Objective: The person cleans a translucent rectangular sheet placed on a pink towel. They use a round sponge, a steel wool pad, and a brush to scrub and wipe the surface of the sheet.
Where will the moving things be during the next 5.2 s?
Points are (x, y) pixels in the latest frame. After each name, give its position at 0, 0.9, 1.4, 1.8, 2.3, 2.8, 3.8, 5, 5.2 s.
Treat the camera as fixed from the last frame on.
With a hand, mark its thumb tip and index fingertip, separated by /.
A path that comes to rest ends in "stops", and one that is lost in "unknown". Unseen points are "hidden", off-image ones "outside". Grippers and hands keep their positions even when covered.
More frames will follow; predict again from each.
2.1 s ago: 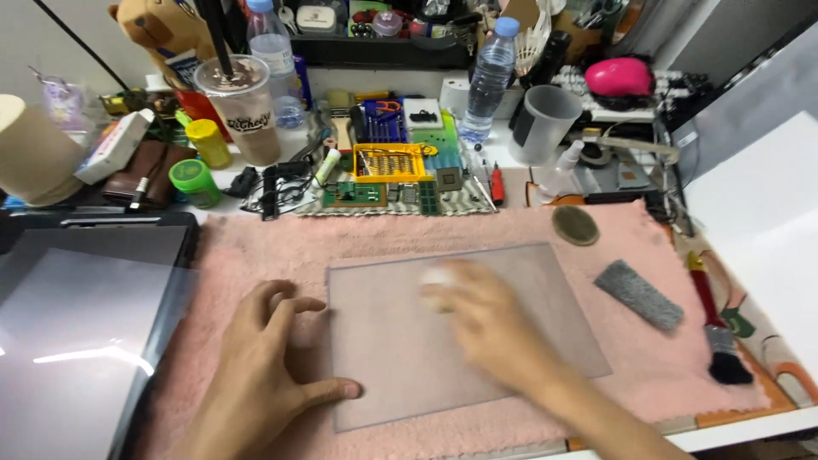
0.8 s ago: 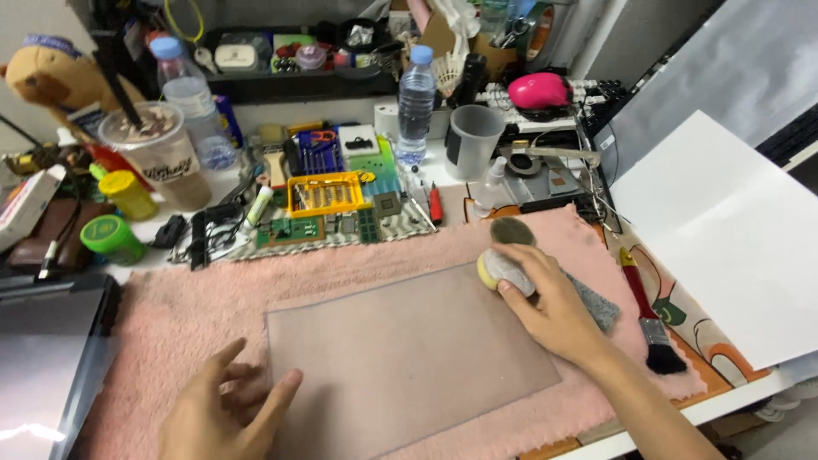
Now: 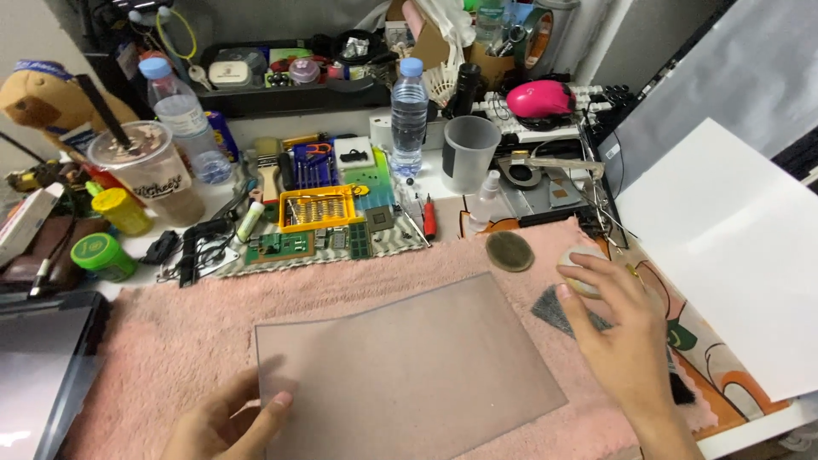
translucent rectangular sheet: (403, 377) (421, 386) (444, 370) (461, 364) (464, 354) (457, 323) (406, 364) (399, 365) (399, 365)
left hand: (282, 395)/(275, 358) (245, 402)/(260, 357) (228, 400)/(244, 375) (232, 407)/(256, 383) (226, 409)/(253, 387) (174, 387)/(178, 374) (254, 440)/(268, 426) (252, 370)/(255, 364) (248, 311)/(254, 299)
right hand: (564, 290)/(558, 268) (590, 362)/(560, 331) (609, 343)/(584, 312) (614, 308)/(593, 287) (613, 302)/(594, 286) (577, 311)/(570, 298) (544, 338)/(525, 344) (481, 209)/(515, 165) (489, 187)/(503, 156)

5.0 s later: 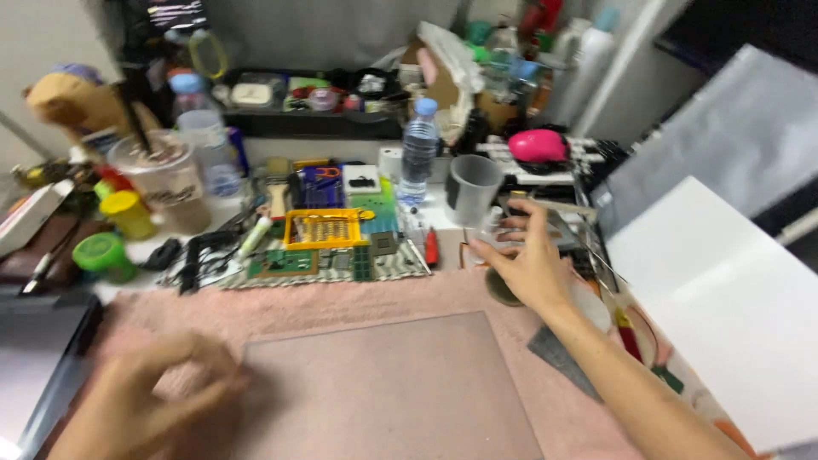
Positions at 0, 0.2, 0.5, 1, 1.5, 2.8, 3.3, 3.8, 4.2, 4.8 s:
small clear spray bottle: (486, 235) (489, 235) (347, 351) hidden hidden (506, 250) (468, 231) stops
brush with red and yellow handle: (630, 342) (630, 342) (630, 342) (630, 342) (630, 342) (630, 342) (630, 342) (670, 334) (645, 387) (682, 401)
left hand: (240, 389)/(244, 382) (244, 327)/(251, 316) (230, 330)/(239, 320) (212, 322)/(223, 312) (214, 328)/(225, 316) unknown
right hand: (478, 245)/(512, 206) (487, 225)/(502, 197) (360, 345)/(338, 315) unknown

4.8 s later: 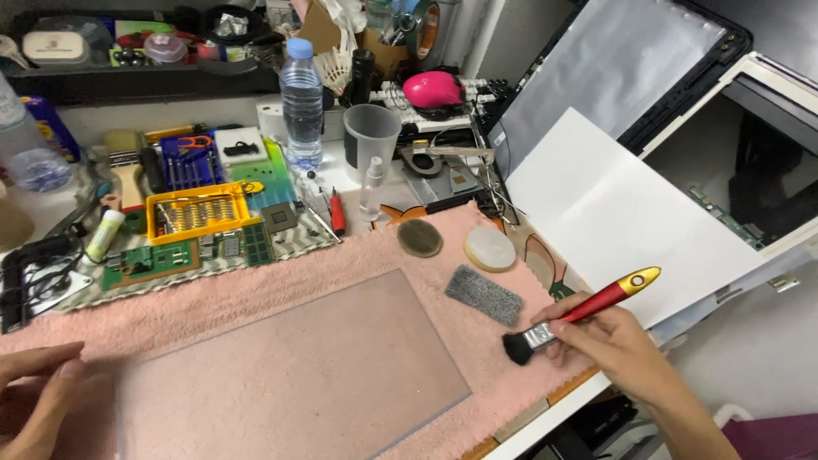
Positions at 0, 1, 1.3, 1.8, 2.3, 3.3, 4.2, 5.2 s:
brush with red and yellow handle: (582, 313) (146, 319) (314, 274) (288, 298) (393, 280) (443, 272) (417, 311) (254, 411)
left hand: (77, 364)/(79, 347) (96, 365)/(103, 352) (100, 367)/(107, 357) (124, 393)/(160, 358) (119, 389)/(160, 373) (149, 385)/(156, 362) (155, 385)/(147, 360) (148, 386)/(145, 360)
right hand: (562, 327)/(547, 317) (153, 337)/(155, 349) (326, 287)/(327, 295) (291, 305)/(288, 313) (387, 292)/(390, 301) (448, 273)/(445, 273) (446, 301)/(443, 291) (253, 424)/(251, 421)

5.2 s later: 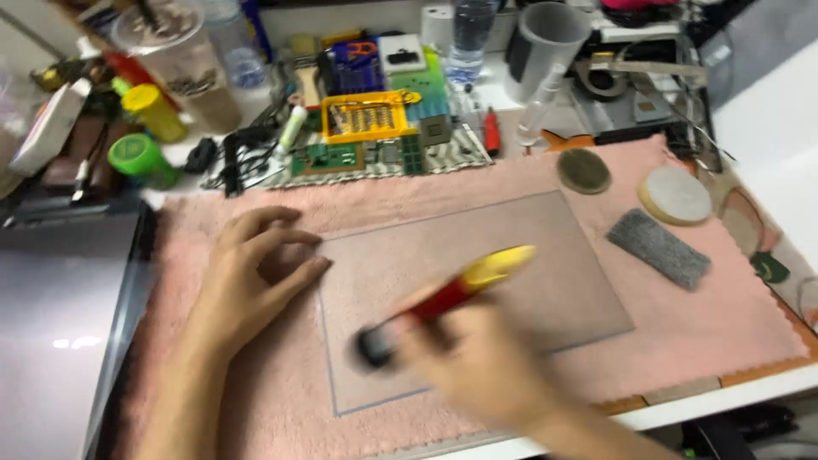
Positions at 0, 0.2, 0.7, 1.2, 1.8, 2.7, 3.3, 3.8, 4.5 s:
brush with red and yellow handle: (441, 304) (443, 312) (621, 250) (628, 280) (472, 188) (357, 185) (377, 281) (403, 275) (457, 300)
left hand: (323, 266)/(320, 244) (319, 266)/(316, 242) (326, 256)/(316, 241) (322, 252)/(314, 237) (293, 233)/(296, 229) (291, 232)/(293, 227) (308, 242)/(309, 232) (317, 250)/(317, 233) (328, 259)/(322, 229)
right hand: (410, 319)/(405, 316) (421, 328)/(416, 322) (568, 268)/(563, 264) (569, 302)/(565, 295) (419, 219)/(422, 216) (334, 236)/(331, 228) (359, 300)/(359, 309) (377, 288)/(391, 307) (433, 318)/(429, 322)

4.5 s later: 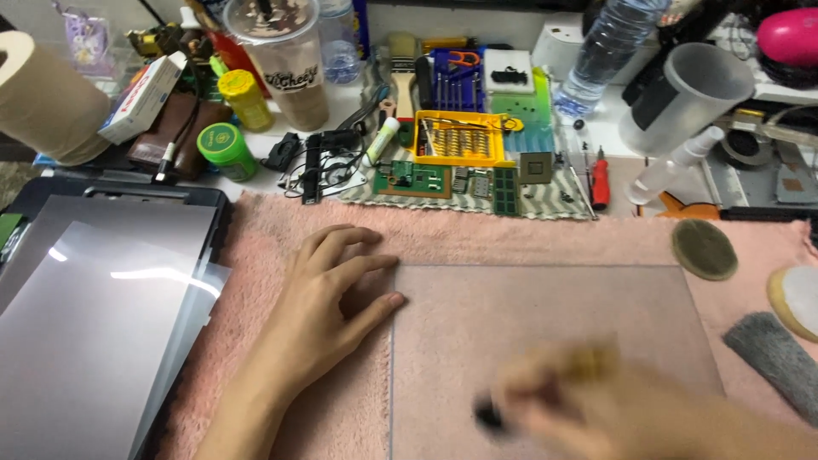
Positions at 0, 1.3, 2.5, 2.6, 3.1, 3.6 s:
brush with red and yellow handle: (543, 386) (589, 264) (679, 426) (679, 419) (723, 440) (763, 418)
left hand: (402, 301)/(399, 263) (399, 312)/(403, 257) (395, 299)/(389, 290) (395, 301)/(388, 294) (391, 297)/(386, 288) (385, 291)/(378, 282)
right hand: (513, 402)/(505, 401) (561, 300)/(548, 301) (655, 427)/(628, 425) (652, 428)/(630, 423) (687, 442)/(662, 439) (731, 418)/(694, 410)

